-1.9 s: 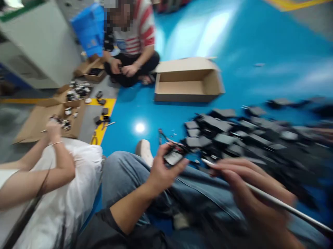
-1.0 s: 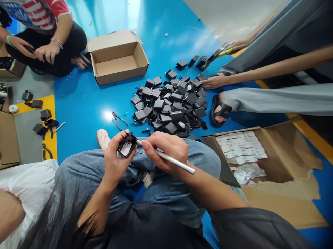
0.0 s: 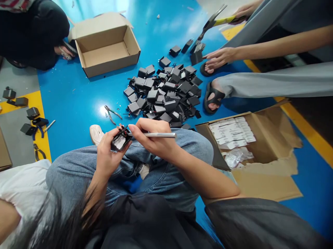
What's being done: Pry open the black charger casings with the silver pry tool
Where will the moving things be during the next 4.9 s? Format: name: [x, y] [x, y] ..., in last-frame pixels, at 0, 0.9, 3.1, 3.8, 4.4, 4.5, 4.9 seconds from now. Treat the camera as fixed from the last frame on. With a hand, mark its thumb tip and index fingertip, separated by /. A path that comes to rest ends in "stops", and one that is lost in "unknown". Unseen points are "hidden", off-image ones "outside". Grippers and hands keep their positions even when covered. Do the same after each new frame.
silver pry tool: [155, 135] [158, 138] hidden hidden [137, 126] stops
open black charger casing: [121, 140] [122, 140] [44, 154] [40, 117] [35, 116] [35, 116] hidden
slim silver pry tool: [50, 125] [50, 125] [50, 125] [50, 125] [58, 128] [60, 124] [61, 117]
left hand: [130, 144]/[121, 129] [131, 145]/[122, 130] [69, 144]/[56, 137] [49, 114]/[44, 113] [56, 122]/[56, 122] [57, 119]/[58, 120] [58, 114]/[58, 115]

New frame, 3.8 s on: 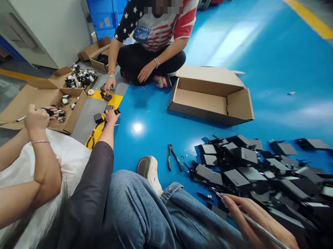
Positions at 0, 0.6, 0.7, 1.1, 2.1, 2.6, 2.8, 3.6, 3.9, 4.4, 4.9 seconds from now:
silver pry tool: hidden [251, 227] [252, 228] [254, 230] [256, 232] outside outside [212, 209] [239, 218] outside outside
open black charger casing: hidden hidden hidden hidden hidden hidden hidden [200, 203] [221, 215] [247, 242] [223, 248]
slim silver pry tool: [117, 125] [116, 127] [121, 125] [131, 123] [120, 129] [118, 126] stops
left hand: [121, 113]/[118, 110] [121, 122]/[119, 121] [123, 121]/[122, 120] [132, 121]/[130, 120] [123, 122]/[121, 121] [211, 158]/[211, 142] [209, 180]/[207, 169] [201, 216]/[197, 186] [232, 244]/[255, 207] outside/[237, 207] [204, 233]/[232, 214]

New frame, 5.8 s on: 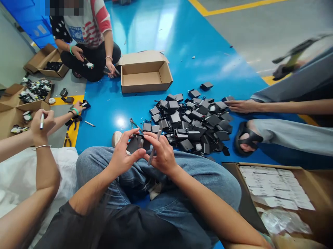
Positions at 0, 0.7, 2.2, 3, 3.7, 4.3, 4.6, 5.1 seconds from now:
silver pry tool: [155, 147] [147, 154] [171, 162] [165, 168] [182, 162] [164, 147] [162, 148] [161, 150]
open black charger casing: [137, 145] [132, 142] [122, 154] [124, 154] [124, 153] [124, 153] [124, 154] [123, 151]
left hand: [145, 152]/[139, 130] [141, 147]/[135, 135] [126, 158]/[126, 144] [128, 158]/[129, 144] [128, 159]/[128, 143] [128, 159]/[130, 143] [128, 158]/[129, 144] [128, 157]/[127, 142]
right hand: [140, 150]/[143, 135] [136, 154]/[139, 136] [152, 157]/[149, 156] [146, 161]/[145, 163] [160, 150]/[163, 161] [157, 144]/[162, 149] [156, 145]/[159, 148] [155, 147]/[157, 150]

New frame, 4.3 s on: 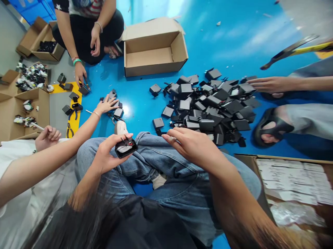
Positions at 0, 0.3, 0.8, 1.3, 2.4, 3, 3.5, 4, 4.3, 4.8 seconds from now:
silver pry tool: [173, 139] [170, 140] [168, 142] [167, 142] [166, 143] [165, 144] [165, 141] [167, 141] [170, 143] [178, 132]
open black charger casing: [126, 147] [126, 148] [124, 145] [120, 141] [99, 128] [104, 131] [88, 103] [88, 110] [89, 99] [87, 96]
left hand: [131, 153]/[132, 136] [131, 152]/[131, 137] [130, 151]/[129, 135] [127, 147]/[123, 131] [106, 131]/[96, 121] [112, 134]/[101, 121] [93, 107]/[85, 100] [89, 109]/[87, 107] [92, 105]/[86, 99] [104, 118]/[103, 111]
right hand: [164, 136]/[170, 141] [163, 137]/[166, 141] [161, 139]/[163, 142] [161, 140]/[162, 142] [161, 141]/[160, 142] [161, 142]/[159, 142] [161, 141]/[159, 140] [160, 138]/[159, 140] [161, 139]/[160, 140] [175, 130]/[171, 130]

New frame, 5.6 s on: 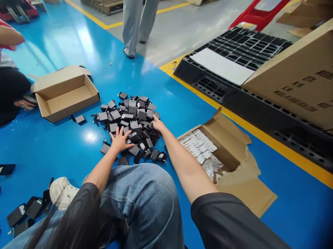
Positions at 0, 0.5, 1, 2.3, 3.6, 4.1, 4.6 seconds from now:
silver pry tool: [155, 118] hidden hidden [126, 144] [134, 126] [125, 135] [114, 147]
pile of black charger casings: [130, 128] [120, 130] [103, 141] [101, 142] [103, 140] [99, 138] [97, 139]
left hand: [134, 144]/[130, 131] [113, 148]/[110, 140] [100, 157]/[98, 143] [108, 165]/[110, 154] [97, 155]/[99, 147] [99, 157]/[101, 147] [100, 157]/[102, 148]
right hand: [148, 123]/[150, 120] [125, 137]/[126, 133] [129, 138]/[130, 133] [125, 149]/[125, 145] [132, 130]/[133, 127] unknown

